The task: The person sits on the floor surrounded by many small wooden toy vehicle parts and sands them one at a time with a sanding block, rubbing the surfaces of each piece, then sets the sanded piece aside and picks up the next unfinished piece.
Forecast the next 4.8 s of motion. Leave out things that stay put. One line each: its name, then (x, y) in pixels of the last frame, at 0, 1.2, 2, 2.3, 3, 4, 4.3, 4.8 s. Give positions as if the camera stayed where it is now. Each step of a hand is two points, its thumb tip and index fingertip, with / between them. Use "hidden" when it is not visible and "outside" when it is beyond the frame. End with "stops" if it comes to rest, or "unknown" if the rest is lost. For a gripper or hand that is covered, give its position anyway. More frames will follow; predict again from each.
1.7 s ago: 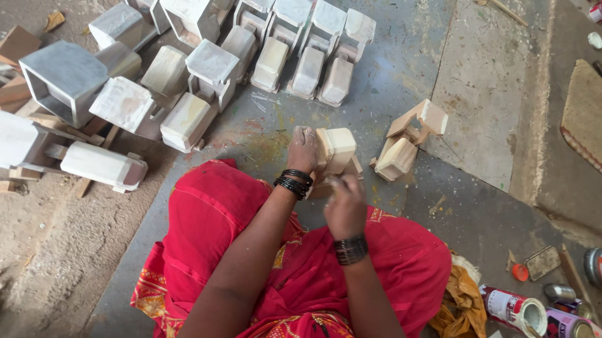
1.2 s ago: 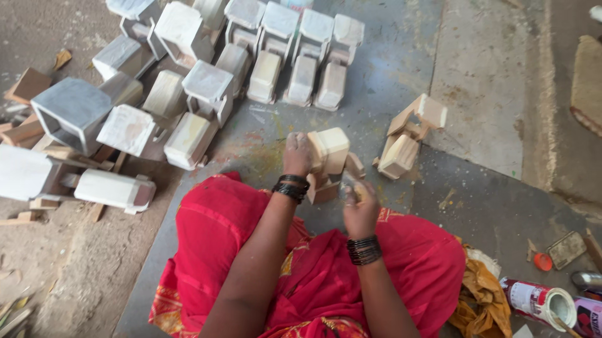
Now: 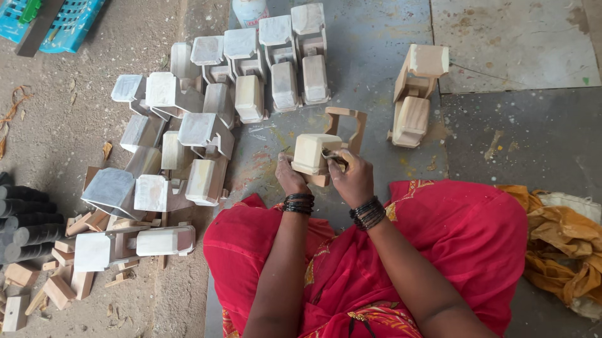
unpainted wooden toy truck: (325, 150) (339, 160) (353, 150) (357, 150) (356, 147) (355, 144) (351, 140) (346, 130)
small grey sandpaper piece: (331, 156) (356, 174) hidden hidden (373, 155) (385, 162) (377, 163) (391, 162)
left hand: (278, 153)/(293, 159) (320, 159)/(330, 169) (313, 148)/(332, 153) (318, 148)/(337, 151) (355, 202)/(340, 153) (351, 202)/(337, 158) (361, 187)/(349, 141) (357, 181)/(337, 136)
right hand: (330, 163)/(332, 155) (351, 174)/(354, 168) (350, 182)/(342, 172) (353, 182)/(345, 171) (376, 158)/(375, 148) (396, 162)/(394, 161) (391, 163)/(388, 159) (399, 162)/(394, 160)

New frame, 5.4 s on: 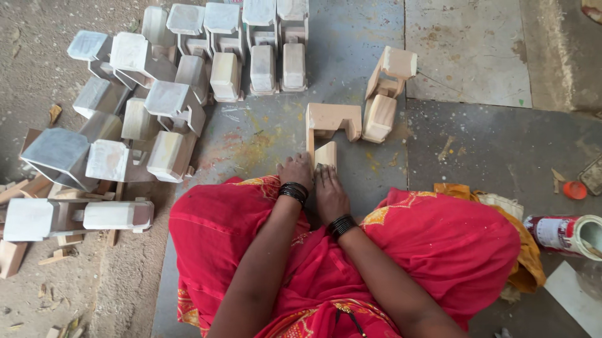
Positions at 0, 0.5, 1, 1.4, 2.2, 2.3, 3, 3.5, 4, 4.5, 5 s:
unpainted wooden toy truck: (327, 136) (329, 136) (327, 136) (326, 135) (324, 134) (325, 134) (326, 129) (319, 122) (311, 125) stops
small grey sandpaper piece: (325, 169) (340, 142) hidden hidden (337, 142) (338, 137) (331, 151) (314, 153) (318, 152) (322, 150) (323, 149)
left hand: (306, 169)/(305, 153) (306, 173)/(307, 164) (304, 173)/(306, 163) (303, 172)/(303, 161) (304, 182)/(301, 163) (303, 179)/(302, 161) (322, 172)/(315, 135) (320, 167)/(307, 139) (317, 167)/(307, 143) (319, 175)/(307, 147) (319, 178)/(304, 145)
right hand: (325, 175)/(319, 158) (332, 175)/(328, 157) (328, 174)/(325, 158) (323, 172)/(319, 157) (326, 167)/(322, 152) (326, 165)/(323, 149) (332, 159)/(329, 146) (320, 174)/(313, 155) (317, 164)/(313, 150) (320, 162)/(317, 148) (315, 158)/(309, 144)

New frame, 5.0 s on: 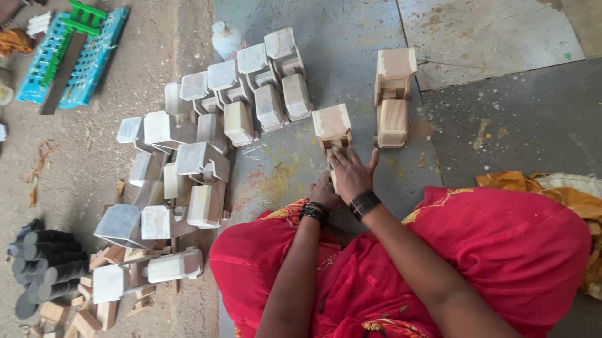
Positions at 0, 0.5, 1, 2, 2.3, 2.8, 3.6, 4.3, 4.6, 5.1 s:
unpainted wooden toy truck: (335, 142) (341, 145) (339, 143) (338, 142) (341, 141) (345, 142) (346, 143) (340, 146) (326, 148) (321, 149)
small grey sandpaper piece: (346, 164) (347, 162) (348, 160) (336, 156) (342, 154) (351, 150) (354, 156) (361, 167) (331, 182) (324, 181)
left hand: (352, 192)/(331, 163) (357, 197)/(336, 163) (354, 195)/(335, 162) (353, 190)/(339, 166) (353, 186)/(345, 164) (360, 198)/(340, 165) (362, 199)/(340, 163) (349, 160)/(337, 148) (307, 152)/(326, 154) (304, 155)/(323, 157)
right hand: (339, 175)/(331, 163) (361, 179)/(353, 165) (356, 178)/(348, 164) (338, 175)/(338, 159) (340, 173)/(339, 158) (357, 168)/(351, 151) (361, 172)/(351, 153) (360, 168)/(356, 161) (340, 194)/(328, 172) (335, 191)/(323, 173)

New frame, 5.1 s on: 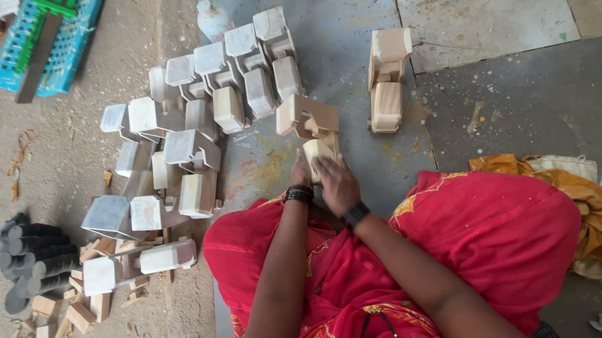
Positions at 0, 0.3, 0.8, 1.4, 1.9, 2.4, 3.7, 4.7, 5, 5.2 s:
unpainted wooden toy truck: (314, 134) (314, 136) (314, 136) (312, 135) (314, 133) (315, 131) (337, 129) stops
small grey sandpaper piece: (317, 167) (330, 166) (329, 169) (324, 171) (328, 162) (330, 152) hidden (355, 150) (412, 100) (400, 88)
left hand: (297, 141)/(316, 143) (297, 144)/(311, 147) (298, 143)/(314, 147) (297, 142)/(314, 146) (298, 141)/(314, 144) (304, 140)/(314, 134) (300, 145)/(330, 138) (319, 137)/(335, 140) (341, 139)/(334, 138) (341, 140)/(334, 140)
right hand: (328, 177)/(316, 159) (336, 181)/(328, 162) (334, 176)/(329, 159) (334, 177)/(326, 158) (335, 173)/(326, 155) (338, 169)/(330, 150) (342, 166)/(334, 154) (366, 159)/(353, 146) (405, 101)/(395, 88) (399, 98)/(397, 93)

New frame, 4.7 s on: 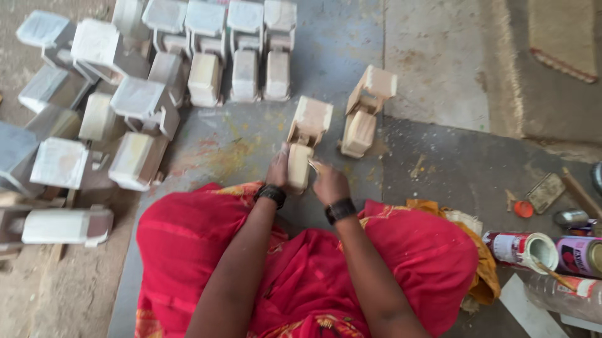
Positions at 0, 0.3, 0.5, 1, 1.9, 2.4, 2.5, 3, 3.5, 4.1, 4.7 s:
unpainted wooden toy truck: (305, 141) (306, 143) (305, 142) (290, 144) (275, 146) (276, 142) (277, 142) (275, 141) (295, 139) (315, 148) (315, 149)
small grey sandpaper piece: (315, 164) (377, 138) (367, 124) (355, 171) (332, 151) (316, 137) (319, 134) (310, 158) (344, 174) hidden hidden
left hand: (285, 142)/(295, 150) (304, 151)/(294, 148) (303, 151)/(294, 149) (292, 146)/(300, 146) (272, 140)/(292, 137) (272, 135)/(292, 133) (275, 135)/(292, 132) (271, 138)/(288, 134) (308, 154)/(303, 140) (276, 141)/(307, 147) (276, 143)/(305, 150)
right hand: (323, 176)/(315, 160) (370, 136)/(366, 122) (364, 132)/(363, 127) (357, 174)/(356, 166) (301, 174)/(295, 153) (325, 164)/(317, 140) (321, 163)/(315, 140) (316, 172)/(310, 150) (345, 181)/(344, 162) (305, 176)/(304, 161) (304, 180)/(305, 167)

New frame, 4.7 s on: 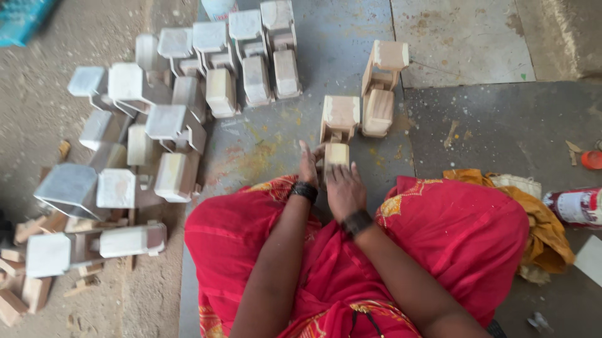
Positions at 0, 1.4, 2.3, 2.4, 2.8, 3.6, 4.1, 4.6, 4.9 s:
small grey sandpaper piece: hidden hidden hidden hidden hidden (337, 166) (357, 164) (356, 160) (371, 151)
left hand: (298, 138)/(329, 139) (336, 178)/(327, 148) (335, 182)/(329, 155) (336, 182)/(327, 155) (337, 183)/(323, 151) (339, 158)/(340, 159) (348, 156)/(348, 162) (348, 153)/(349, 155) (343, 175)/(328, 151)
right hand: (332, 169)/(331, 157) (330, 177)/(328, 166) (332, 169)/(329, 155) (331, 169)/(330, 155) (332, 170)/(330, 154) (343, 182)/(342, 163) (361, 163)/(362, 161) (359, 166)/(361, 158) (370, 164)/(370, 152)

